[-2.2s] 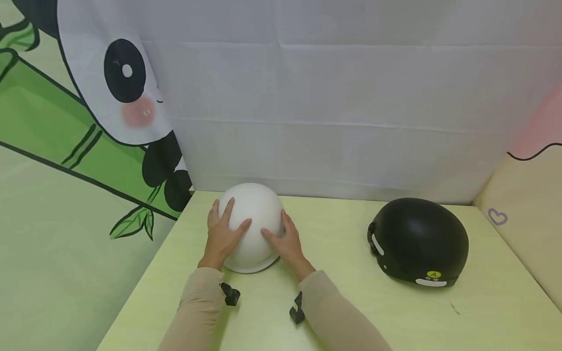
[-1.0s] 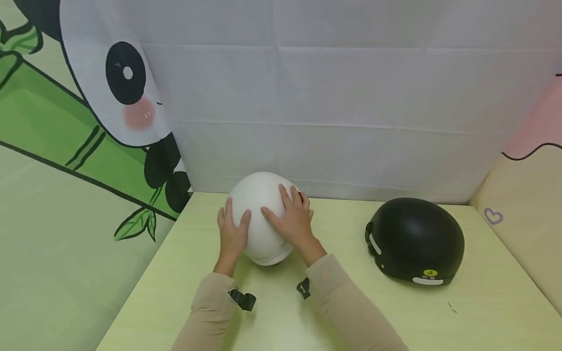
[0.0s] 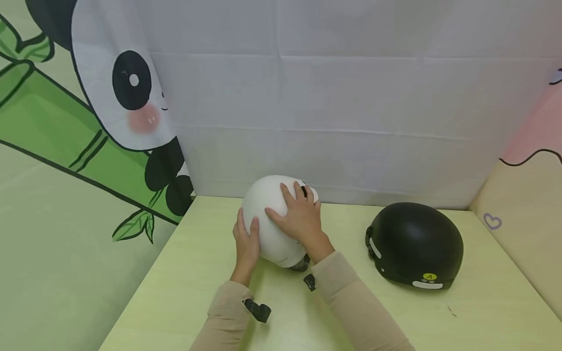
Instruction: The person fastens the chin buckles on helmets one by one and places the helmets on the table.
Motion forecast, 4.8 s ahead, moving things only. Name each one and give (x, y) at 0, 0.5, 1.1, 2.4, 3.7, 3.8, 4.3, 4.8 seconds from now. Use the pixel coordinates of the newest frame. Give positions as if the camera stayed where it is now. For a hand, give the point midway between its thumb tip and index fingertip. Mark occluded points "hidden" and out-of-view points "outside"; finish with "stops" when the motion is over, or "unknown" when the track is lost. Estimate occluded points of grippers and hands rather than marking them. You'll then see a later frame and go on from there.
left hand: (241, 212) (238, 214) (243, 203) (252, 200) (241, 214) (240, 212) (243, 207) (245, 206)
right hand: (267, 196) (263, 196) (266, 195) (285, 189) (269, 202) stops

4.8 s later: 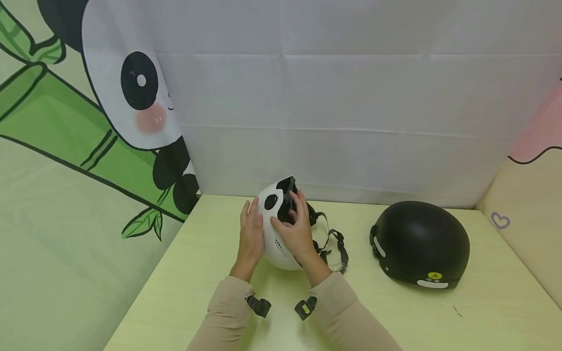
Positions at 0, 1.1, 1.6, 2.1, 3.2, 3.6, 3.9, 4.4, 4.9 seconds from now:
white helmet: (284, 224) (282, 229) (280, 229) (281, 229) (280, 230) (282, 234) (282, 236) (281, 240) (279, 242)
left hand: (251, 204) (253, 205) (249, 209) (247, 212) (238, 216) (239, 222) (239, 223) (234, 229) (232, 233)
right hand: (273, 203) (298, 210) (308, 214) (308, 227) (307, 235) (310, 237) stops

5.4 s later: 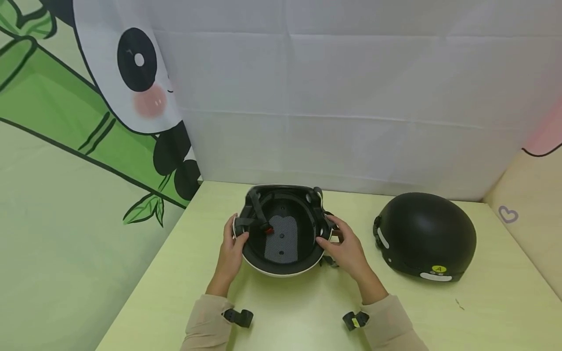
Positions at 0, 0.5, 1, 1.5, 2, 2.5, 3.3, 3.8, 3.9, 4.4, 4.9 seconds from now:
left hand: (234, 222) (233, 220) (234, 217) (236, 215) (237, 215) (235, 215) (236, 214) (243, 218) (244, 218) (245, 219) (248, 222)
right hand: (314, 227) (319, 231) (323, 238) (320, 246) (321, 250) (320, 251) (323, 254) (324, 255) (324, 255) (326, 251) (326, 250)

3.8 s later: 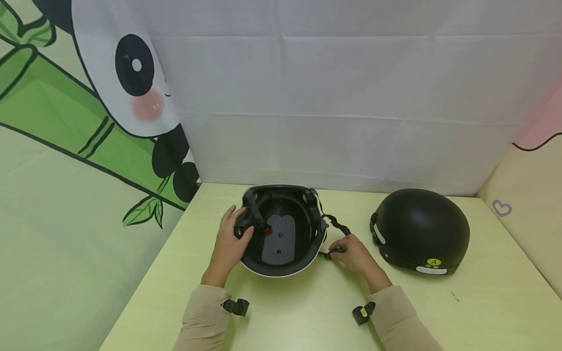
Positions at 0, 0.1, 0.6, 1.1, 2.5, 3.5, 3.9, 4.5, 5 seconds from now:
left hand: (242, 217) (242, 217) (244, 218) (247, 222) (244, 222) (248, 216) (247, 214) (255, 217) (250, 216)
right hand: (322, 252) (323, 252) (324, 248) (324, 247) (332, 243) (333, 244) (334, 244) (336, 243) (338, 242)

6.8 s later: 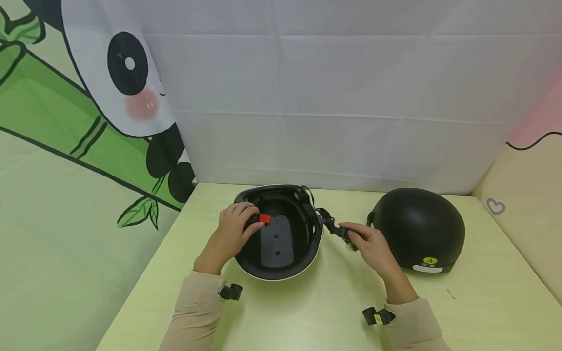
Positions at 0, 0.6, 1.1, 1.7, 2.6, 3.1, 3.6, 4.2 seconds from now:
left hand: (254, 219) (261, 219) (262, 220) (266, 219) stops
right hand: (335, 228) (334, 226) (331, 227) (327, 226) (297, 213) (286, 215) (281, 217) (280, 218)

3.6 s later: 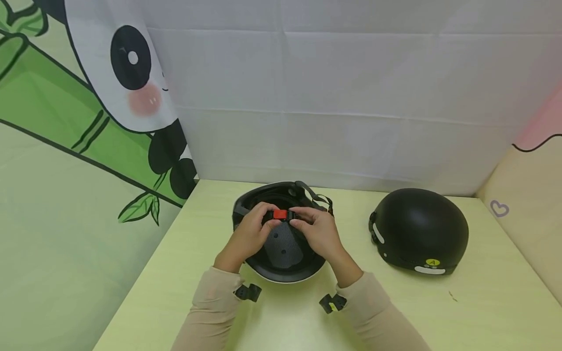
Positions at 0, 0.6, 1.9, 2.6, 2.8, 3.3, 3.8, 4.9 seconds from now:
left hand: (271, 216) (271, 217) (263, 220) (248, 227) (249, 229) (243, 228) (243, 231) (251, 232)
right hand: (283, 215) (282, 216) (296, 211) (304, 206) (305, 206) (305, 209) (309, 209) (319, 202)

